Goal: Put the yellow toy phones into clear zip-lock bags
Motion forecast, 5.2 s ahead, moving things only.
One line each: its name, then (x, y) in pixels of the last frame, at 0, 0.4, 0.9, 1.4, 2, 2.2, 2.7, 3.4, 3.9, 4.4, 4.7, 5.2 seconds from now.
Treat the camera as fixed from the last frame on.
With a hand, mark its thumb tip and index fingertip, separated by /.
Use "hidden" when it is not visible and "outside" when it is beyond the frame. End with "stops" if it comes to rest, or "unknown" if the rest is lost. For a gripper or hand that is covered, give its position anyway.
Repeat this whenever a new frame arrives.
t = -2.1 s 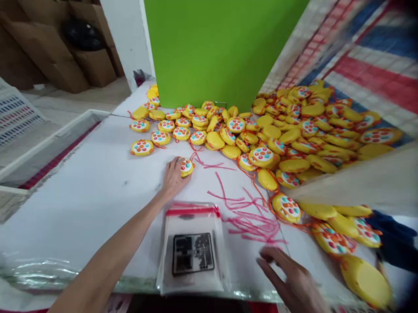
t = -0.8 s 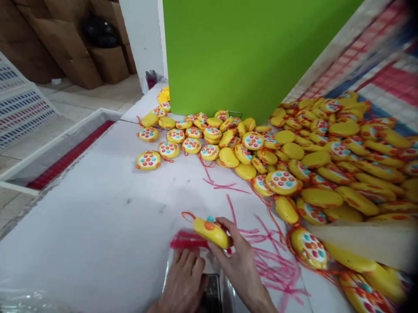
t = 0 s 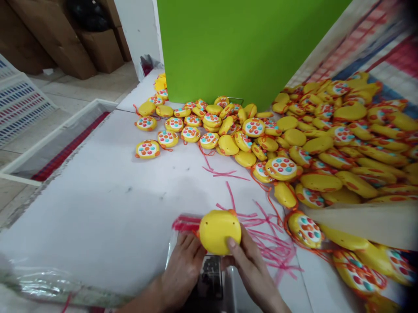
yellow toy phone: (220, 232) (210, 243) (204, 288) (204, 285) (210, 281) (210, 279) (209, 279) (190, 261) (31, 149) hidden hidden hidden
yellow toy phone: (148, 150) (148, 150) (148, 150) (148, 150) (148, 150) (148, 150) (148, 150) (148, 150) (148, 150) (170, 180) (191, 225) (204, 243)
clear plastic bag: (204, 274) (203, 277) (202, 279) (200, 278) (204, 277) (204, 276) (203, 276) (194, 264) (28, 149) hidden hidden hidden
left hand: (206, 253)/(212, 247) (185, 246)/(190, 244) (194, 236)/(194, 247) (195, 243)/(206, 242) (189, 243)/(191, 250) (190, 244)/(191, 248) (190, 243)/(190, 247) (162, 240)/(152, 247) (138, 164)/(135, 147) (162, 188)/(170, 176) (181, 227)/(191, 215) (189, 250)/(203, 233)
right hand: (229, 238)/(223, 219) (222, 254)/(219, 227) (212, 261)/(209, 272) (199, 240)/(195, 244) (294, 253)/(298, 262) (254, 256)/(256, 260) (225, 248)/(224, 249) (231, 247)/(226, 255) unknown

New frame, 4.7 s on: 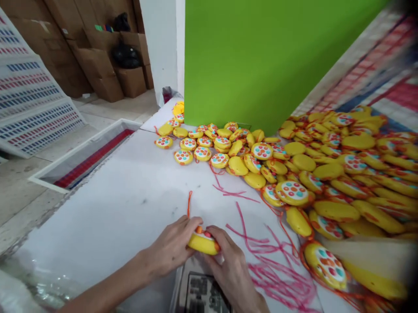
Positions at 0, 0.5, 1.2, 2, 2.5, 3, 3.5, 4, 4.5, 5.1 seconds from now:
yellow toy phone: (203, 241) (216, 262) (217, 266) (223, 259) (230, 259) (237, 271) (229, 263) (220, 271) outside outside
clear plastic bag: (202, 285) (202, 285) (202, 285) (202, 285) (215, 300) (216, 305) (216, 306) (211, 304) stops
left hand: (193, 243)/(203, 231) (200, 269)/(215, 251) (216, 269)/(215, 244) (211, 260)/(213, 242) (211, 277)/(216, 269) (207, 272)/(213, 272) (216, 278)/(223, 271) (195, 258)/(195, 251) (203, 252)/(202, 267) (202, 262)/(211, 273)
right hand: (205, 249)/(203, 230) (216, 271)/(219, 250) (231, 264)/(225, 253) (230, 257)/(229, 239) (238, 258)/(239, 242) (246, 269)/(247, 252) (242, 268)/(237, 243) (229, 279)/(226, 248) (215, 299)/(213, 297) (208, 262)/(202, 266)

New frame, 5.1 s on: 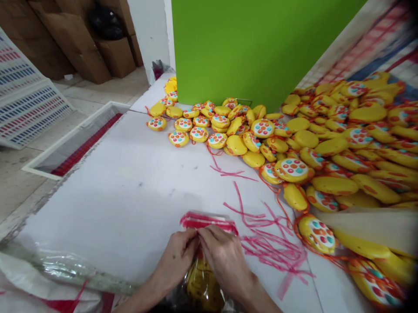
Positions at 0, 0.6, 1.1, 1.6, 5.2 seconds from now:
yellow toy phone: (204, 283) (210, 282) (210, 283) (212, 280) hidden
stack of clear bags with red strips: (208, 264) (208, 264) (208, 264) (208, 264) (199, 251)
left hand: (199, 238)/(208, 247) (199, 236)/(201, 245) (199, 239)/(200, 245) (198, 236)/(198, 241) unknown
right hand: (204, 237)/(199, 241) (294, 249)/(296, 254) (240, 247)/(238, 242) (233, 246)/(235, 252) (239, 258)/(230, 261)

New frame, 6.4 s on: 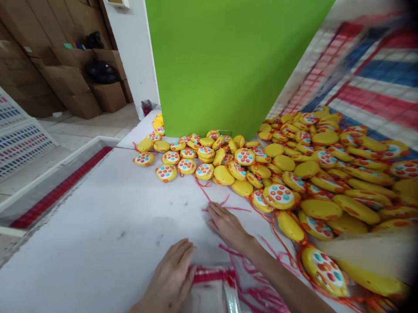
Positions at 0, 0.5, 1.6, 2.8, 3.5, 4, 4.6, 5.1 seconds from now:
bunch of pink strips: (265, 285) (265, 285) outside outside outside outside outside outside
left hand: (192, 263)/(199, 248) (221, 218)/(214, 196) outside/(284, 283) (279, 299)/(285, 295) (294, 312)/(298, 305) (283, 289)/(286, 300) (270, 267)/(265, 266) outside/(291, 303)
right hand: (211, 220)/(206, 207) (229, 217)/(224, 204) outside/(295, 289) outside/(285, 301) (305, 300)/(302, 299) (312, 303)/outside (263, 299)/(258, 296) outside

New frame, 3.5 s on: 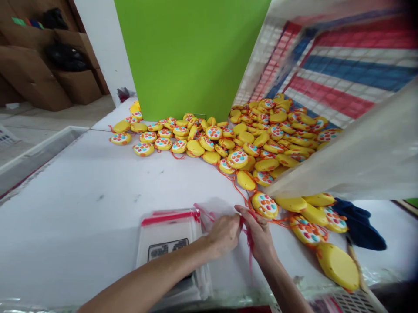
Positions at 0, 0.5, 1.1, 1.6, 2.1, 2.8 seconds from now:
bunch of pink strips: (243, 224) (248, 243) (219, 222) (223, 232) (221, 230) (228, 235)
left hand: (238, 226)/(242, 224) (229, 210)/(231, 217) (219, 195)/(218, 197) (220, 235)/(230, 212) (220, 224)/(220, 229) (223, 228)/(218, 239)
right hand: (241, 211)/(241, 215) (245, 213)/(255, 227) (213, 215)/(213, 220) (214, 223)/(215, 231) unknown

